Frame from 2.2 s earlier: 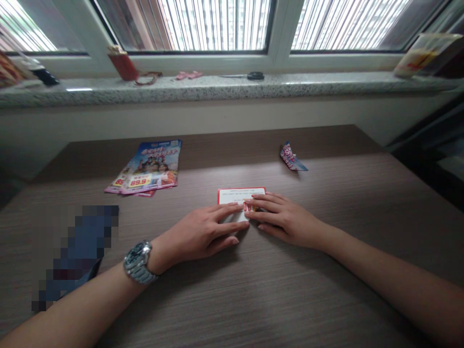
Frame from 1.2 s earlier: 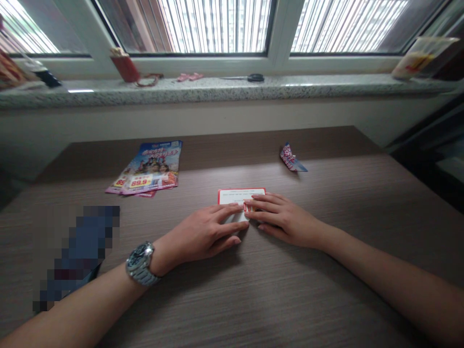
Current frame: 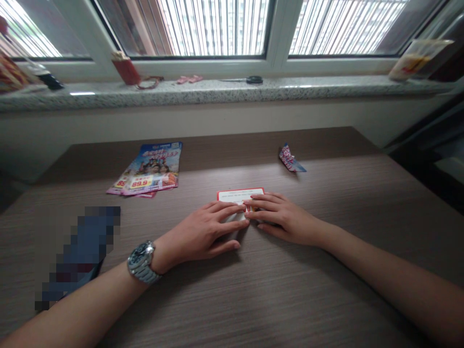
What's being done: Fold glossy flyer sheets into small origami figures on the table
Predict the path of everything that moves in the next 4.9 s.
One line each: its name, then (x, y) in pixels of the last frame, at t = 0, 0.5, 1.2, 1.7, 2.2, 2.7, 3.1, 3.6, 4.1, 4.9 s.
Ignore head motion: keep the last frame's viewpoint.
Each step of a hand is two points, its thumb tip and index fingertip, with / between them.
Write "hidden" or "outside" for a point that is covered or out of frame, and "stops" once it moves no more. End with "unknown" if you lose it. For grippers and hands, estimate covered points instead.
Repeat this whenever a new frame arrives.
left hand: (238, 246)/(250, 225) (238, 247)/(250, 226) (238, 246)/(251, 226) (238, 247)/(249, 226) (238, 248)/(251, 227) (238, 248)/(252, 227) (237, 246)/(251, 227) (237, 245)/(252, 227) (236, 247)/(252, 228) (235, 236)/(251, 217)
right hand: (260, 226)/(245, 217) (260, 227)/(245, 217) (260, 227)/(246, 218) (260, 227)/(246, 218) (262, 231)/(248, 222) (267, 220)/(253, 213) (272, 210)/(260, 204) (273, 206)/(263, 201) (264, 224)/(250, 214) (262, 242)/(246, 225)

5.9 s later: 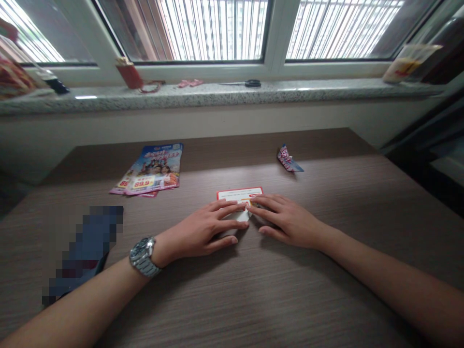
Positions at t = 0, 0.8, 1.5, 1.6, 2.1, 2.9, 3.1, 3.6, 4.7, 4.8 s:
left hand: (234, 241)/(250, 226) (234, 238)/(251, 226) (233, 229)/(245, 219) (232, 228)/(244, 222) (234, 225)/(242, 222) (232, 213)/(229, 214) (230, 214)/(232, 212) (230, 216)/(240, 209) (235, 233)/(247, 215) (236, 233)/(248, 214)
right hand: (260, 231)/(248, 209) (259, 231)/(245, 210) (260, 232)/(245, 210) (260, 232)/(244, 211) (259, 235)/(245, 221) (258, 238)/(242, 223) (257, 239)/(240, 224) (258, 239)/(240, 222) (259, 231)/(245, 211) (259, 231)/(244, 211)

